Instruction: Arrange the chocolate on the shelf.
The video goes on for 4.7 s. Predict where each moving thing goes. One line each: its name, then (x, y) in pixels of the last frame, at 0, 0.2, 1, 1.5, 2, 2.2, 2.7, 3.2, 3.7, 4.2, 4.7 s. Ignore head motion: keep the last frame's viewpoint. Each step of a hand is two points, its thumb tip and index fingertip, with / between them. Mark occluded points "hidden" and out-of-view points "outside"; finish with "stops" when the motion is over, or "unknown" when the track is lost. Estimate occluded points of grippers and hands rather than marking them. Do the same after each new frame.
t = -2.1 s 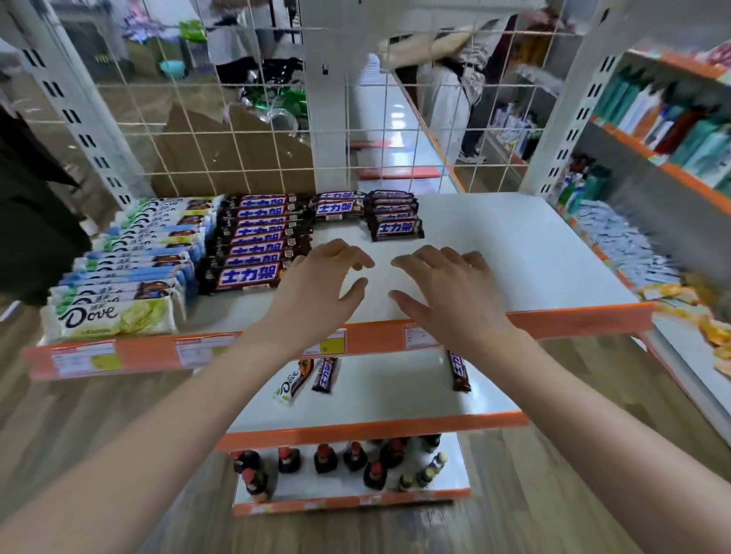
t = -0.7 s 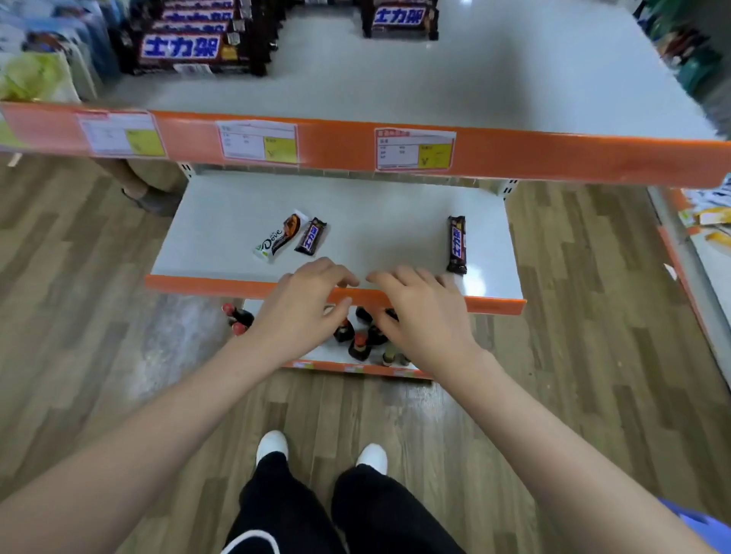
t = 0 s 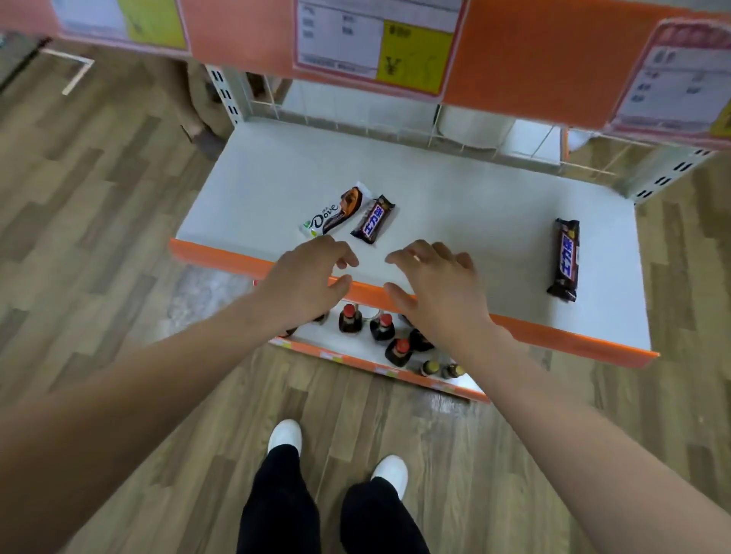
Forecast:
white and brown Dove chocolate bar: (336, 211) (336, 211) (337, 210) (342, 213) (356, 224) (355, 224) (375, 227) (371, 246) (267, 279) hidden hidden
short Snickers bar: (373, 219) (373, 219) (370, 219) (371, 226) (379, 254) (387, 259) (414, 253) (455, 291) (436, 372) hidden hidden
left hand: (348, 277)/(355, 263) (345, 254)/(352, 244) (341, 223)/(333, 201) (343, 222)/(333, 206) (354, 232)/(345, 216) (350, 235)/(341, 213) (368, 243)/(357, 224) (355, 276)/(351, 230) (250, 322)/(254, 219) unknown
right hand: (396, 294)/(401, 270) (385, 279)/(388, 257) (379, 229)/(377, 200) (384, 230)/(377, 206) (376, 257)/(381, 238) (390, 272)/(396, 252) (417, 275)/(429, 244) (459, 316)/(475, 275) (447, 393)/(488, 334) unknown

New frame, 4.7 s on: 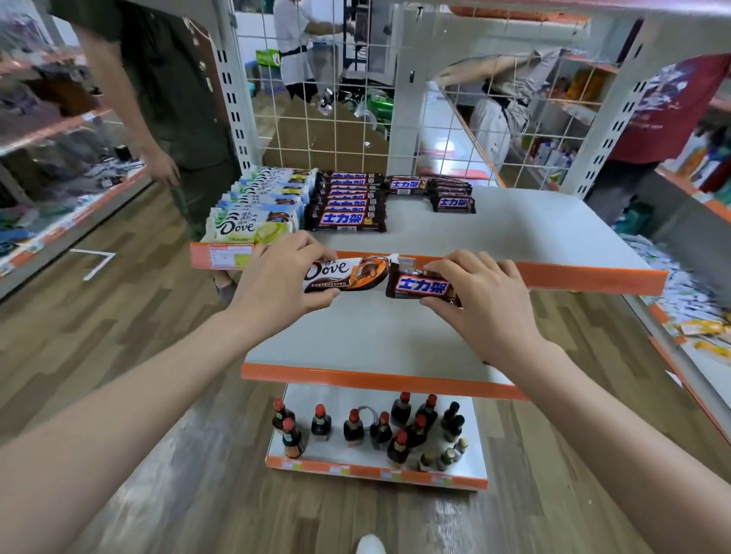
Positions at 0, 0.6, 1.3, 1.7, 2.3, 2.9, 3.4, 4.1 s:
white and brown Dove chocolate bar: (344, 273) (314, 232) (257, 226) (244, 228) (249, 236) (262, 235) (247, 232) (247, 232)
short Snickers bar: (423, 286) (383, 225) (313, 217) (299, 212) (307, 215) (329, 214) (399, 199) (428, 191)
left hand: (336, 291)/(330, 259) (307, 245)/(304, 215) (252, 240)/(251, 211) (238, 240)/(238, 212) (241, 236)/(241, 222) (268, 227)/(271, 211) (353, 205)/(357, 191) (400, 194)/(403, 179)
right hand: (427, 298)/(437, 270) (390, 240)/(394, 211) (315, 226)/(317, 205) (302, 222)/(304, 202) (309, 225)/(312, 204) (331, 224)/(335, 202) (400, 214)/(409, 190) (432, 204)/(437, 187)

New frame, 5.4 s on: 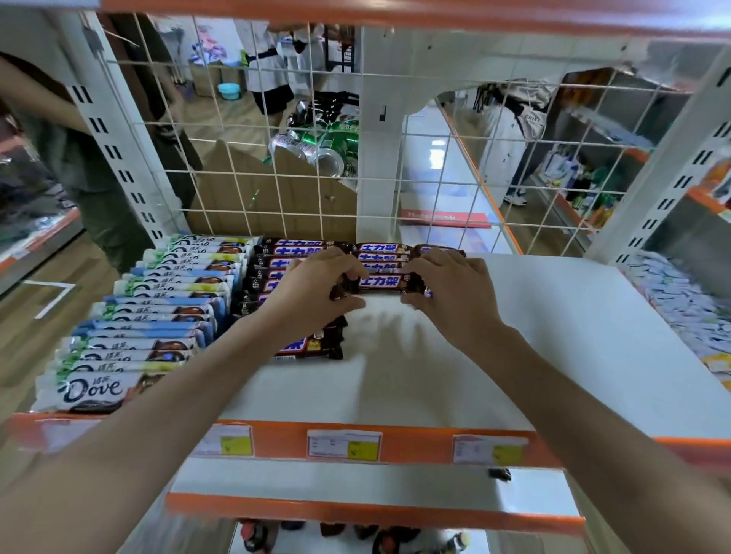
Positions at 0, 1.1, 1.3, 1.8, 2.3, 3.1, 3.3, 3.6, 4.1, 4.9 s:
long Snickers bar: (499, 473) (499, 473) (499, 473) (499, 473) (499, 473) (499, 473) (505, 449) (519, 457) (512, 456) (494, 482)
left hand: (364, 301)/(366, 275) outside/(428, 517) outside outside outside/(467, 548) (464, 490)/(463, 476) (467, 491)/(467, 476) (465, 488)/(465, 475) (471, 480)/(469, 462) (457, 487)/(448, 451)
right hand: (402, 296)/(406, 268) outside/(489, 522) outside outside outside (495, 476)/(487, 455) (493, 476)/(485, 458) (480, 479)/(470, 459) (515, 464)/(501, 435) (496, 500)/(494, 473)

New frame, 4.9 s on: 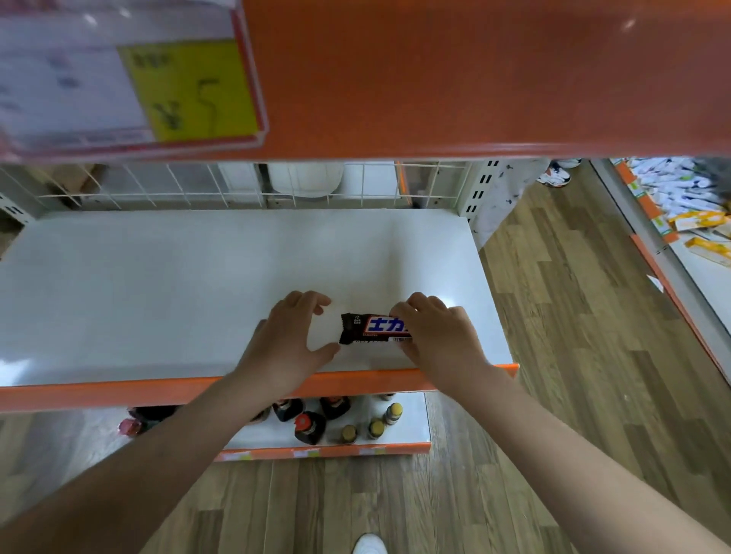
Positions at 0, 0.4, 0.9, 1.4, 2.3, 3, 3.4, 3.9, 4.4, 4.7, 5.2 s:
long Snickers bar: (389, 328) (319, 376) (9, 491) hidden hidden outside outside outside outside stops
left hand: (340, 341)/(331, 297) (219, 423)/(221, 351) outside unknown
right hand: (400, 354)/(399, 322) (338, 409)/(333, 367) (40, 530)/(45, 423) unknown

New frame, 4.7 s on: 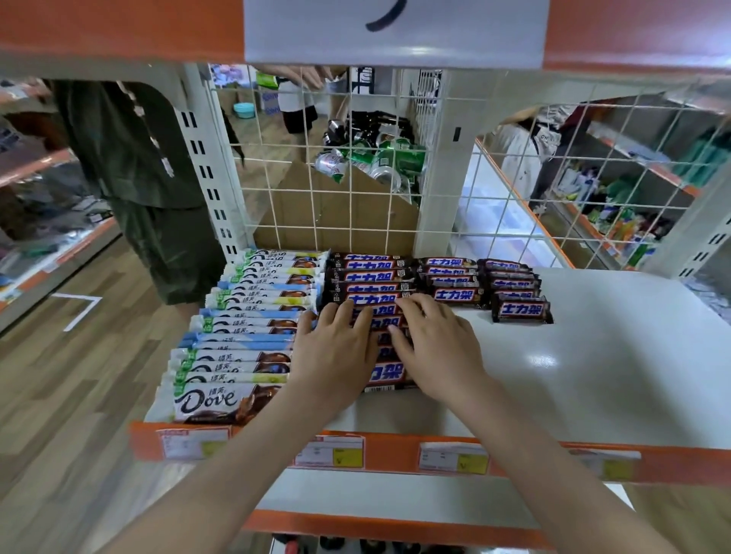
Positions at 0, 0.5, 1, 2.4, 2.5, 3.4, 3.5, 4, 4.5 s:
left hand: (378, 326)/(372, 300) (376, 324)/(371, 296) (374, 309)/(370, 278) (520, 322)/(514, 283) (526, 316)/(519, 275) (525, 302)/(515, 271) (526, 302)/(515, 275) (526, 296)/(513, 270) (521, 294)/(509, 268)
right hand: (390, 321)/(396, 293) (390, 321)/(397, 295) (385, 308)/(390, 281) (527, 327)/(521, 283) (530, 324)/(524, 278) (537, 301)/(526, 268) (532, 300)/(522, 271) (533, 299)/(522, 272) (527, 292)/(514, 266)

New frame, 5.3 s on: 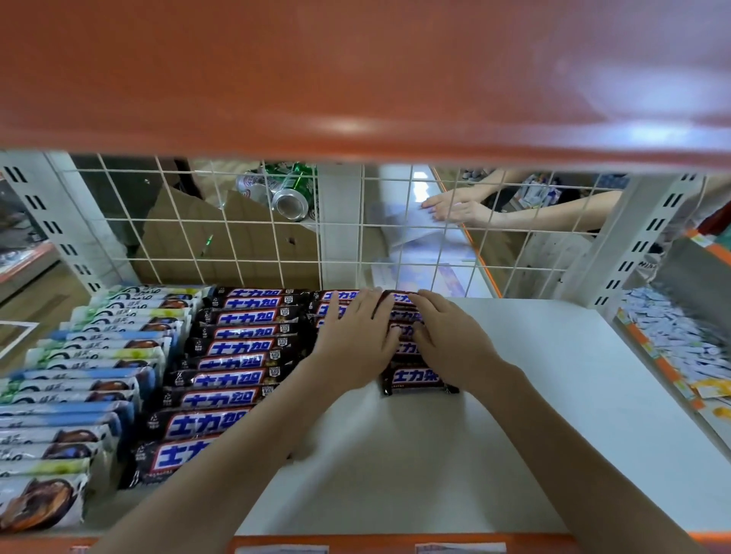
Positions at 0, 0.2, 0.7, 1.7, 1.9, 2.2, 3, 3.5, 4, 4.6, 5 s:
left hand: (398, 323)/(391, 290) (357, 331)/(355, 292) (347, 332)/(346, 294) (278, 352)/(276, 309) (246, 368)/(244, 325) (243, 374)/(261, 324) (207, 466)/(215, 404) (154, 509)/(185, 425) (135, 492)/(185, 429) (214, 451)/(235, 380) (189, 449)/(205, 374)
right hand: (415, 321)/(408, 293) (365, 339)/(362, 303) (350, 346)/(351, 299) (290, 366)/(289, 314) (282, 371)/(280, 321) (273, 384)/(277, 328) (235, 441)/(283, 357) (232, 450)/(268, 360) (234, 464)/(261, 374) (217, 448)/(238, 361) (183, 448)/(221, 358)

